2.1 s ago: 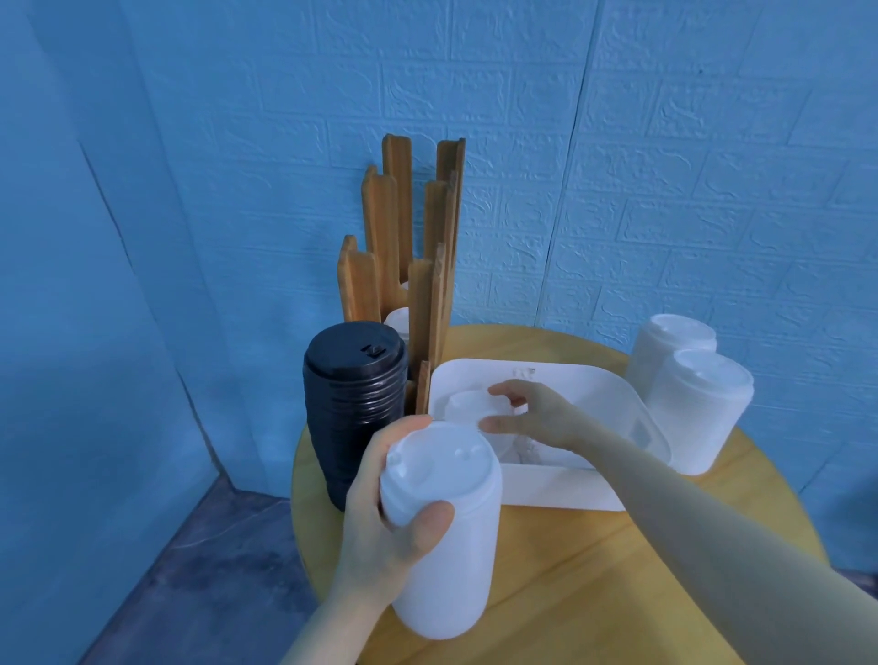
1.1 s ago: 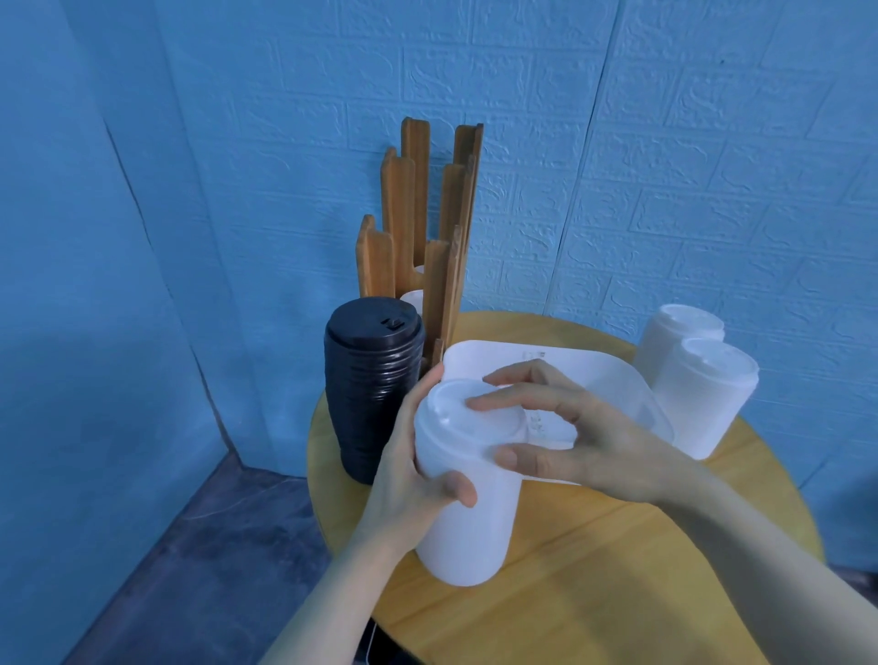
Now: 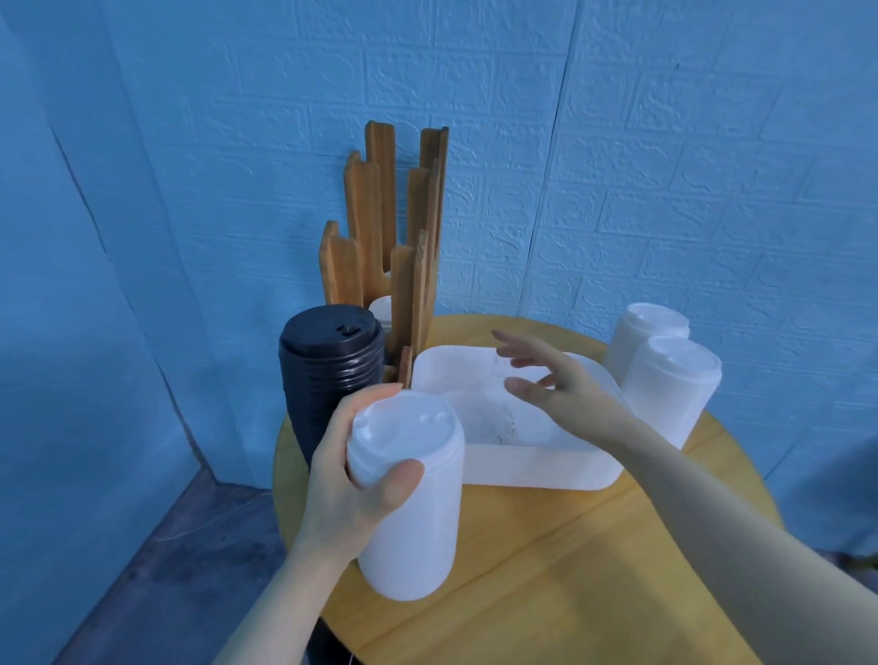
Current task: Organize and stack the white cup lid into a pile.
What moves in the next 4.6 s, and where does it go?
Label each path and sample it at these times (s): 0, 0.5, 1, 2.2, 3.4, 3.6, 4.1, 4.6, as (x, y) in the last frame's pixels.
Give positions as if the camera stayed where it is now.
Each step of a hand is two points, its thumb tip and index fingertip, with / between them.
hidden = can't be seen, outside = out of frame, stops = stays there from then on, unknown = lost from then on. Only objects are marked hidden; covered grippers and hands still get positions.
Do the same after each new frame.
white cup lid: (406, 429) (406, 428) (431, 433) hidden hidden hidden hidden hidden
white cup lid: (466, 415) (469, 412) (506, 343) (442, 437) hidden hidden hidden hidden
tall stack of white lids: (409, 496) (407, 494) (432, 503) (452, 502) (522, 502) (531, 483) (522, 424) (515, 363)
left hand: (421, 449)/(399, 380) (422, 453)/(400, 386) (457, 454)/(424, 393) (483, 481)/(433, 384) (515, 573)/(476, 421) (517, 548)/(485, 434) (514, 479)/(482, 383) (504, 409)/(480, 337)
right hand: (503, 380)/(491, 338) (471, 441)/(456, 422) (539, 335)/(527, 343) (472, 464)/(440, 419) (520, 558)/(591, 422) (525, 542)/(583, 428) (519, 469)/(565, 379) (515, 390)/(549, 326)

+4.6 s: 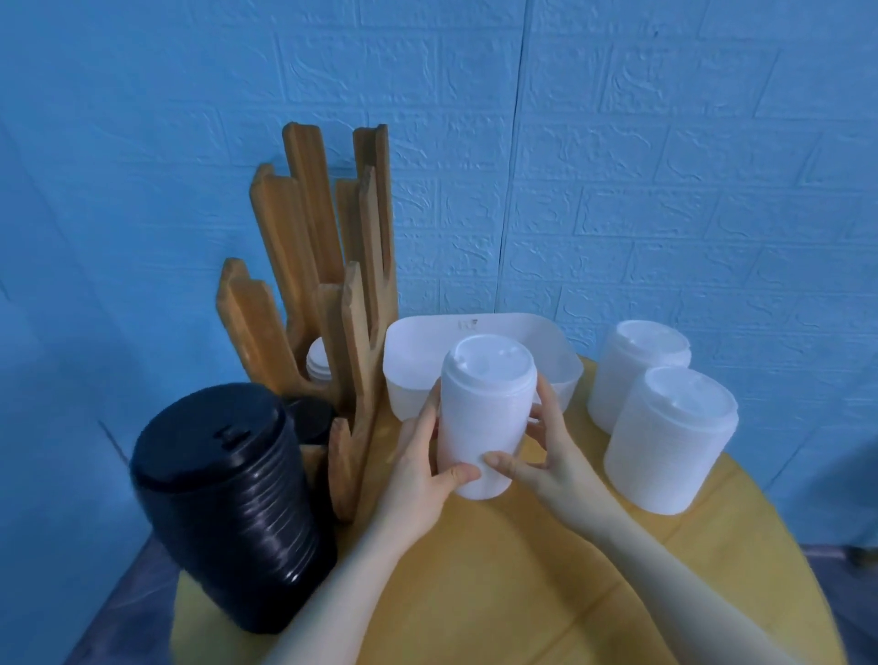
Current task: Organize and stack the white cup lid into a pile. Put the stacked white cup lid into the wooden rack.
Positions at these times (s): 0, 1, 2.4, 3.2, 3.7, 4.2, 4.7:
tall stack of white lids: (484, 413) (479, 344) hidden hidden outside (293, 64) (313, 124)
left hand: (476, 467)/(442, 380) (464, 320)/(456, 331) unknown
right hand: (484, 454)/(522, 367) (500, 311)/(488, 329) unknown

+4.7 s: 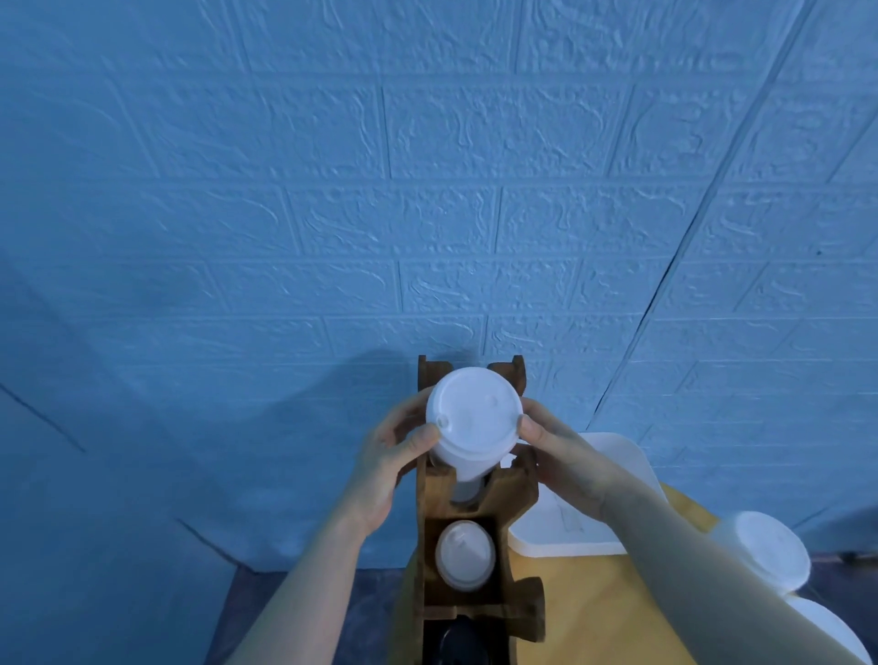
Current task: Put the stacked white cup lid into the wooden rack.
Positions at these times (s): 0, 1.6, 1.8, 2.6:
tall stack of white lids: (473, 418) (460, 448) (459, 450) (471, 451)
right hand: (510, 418)/(488, 403) (489, 449)/(474, 437) (496, 456)/(481, 435) (522, 438)/(503, 426)

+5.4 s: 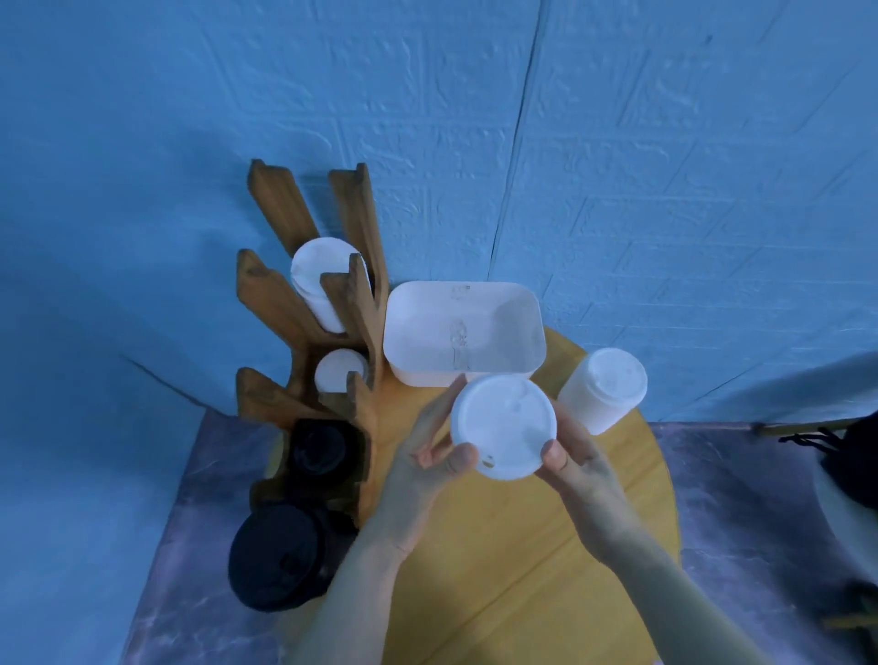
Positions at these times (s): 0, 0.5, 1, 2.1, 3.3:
stack of white lids: hidden (310, 314) (248, 327) (299, 353) (311, 362)

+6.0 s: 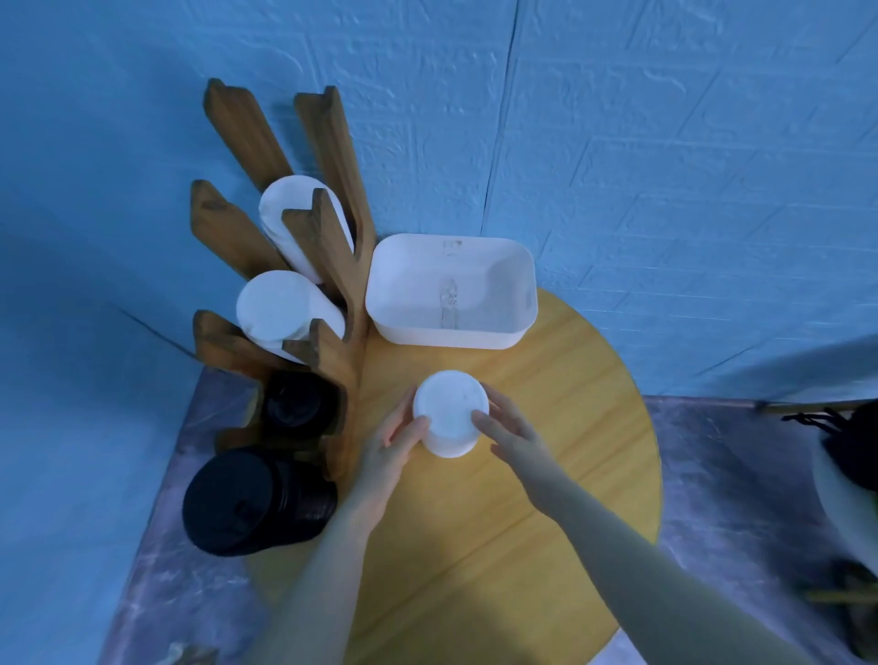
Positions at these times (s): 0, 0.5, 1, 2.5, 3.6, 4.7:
stack of white lids: (450, 411) (442, 339) (430, 220) (299, 163) (305, 181) (305, 181)
short stack of white lids: hidden hidden hidden hidden (325, 237) (341, 290)

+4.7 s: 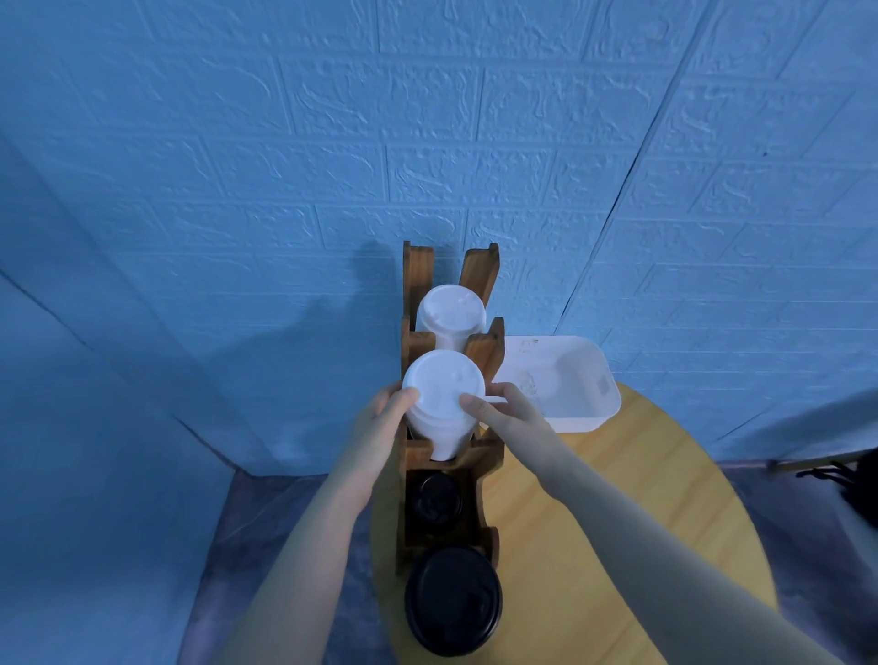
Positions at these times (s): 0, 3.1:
short stack of white lids: (443, 389) (450, 368)

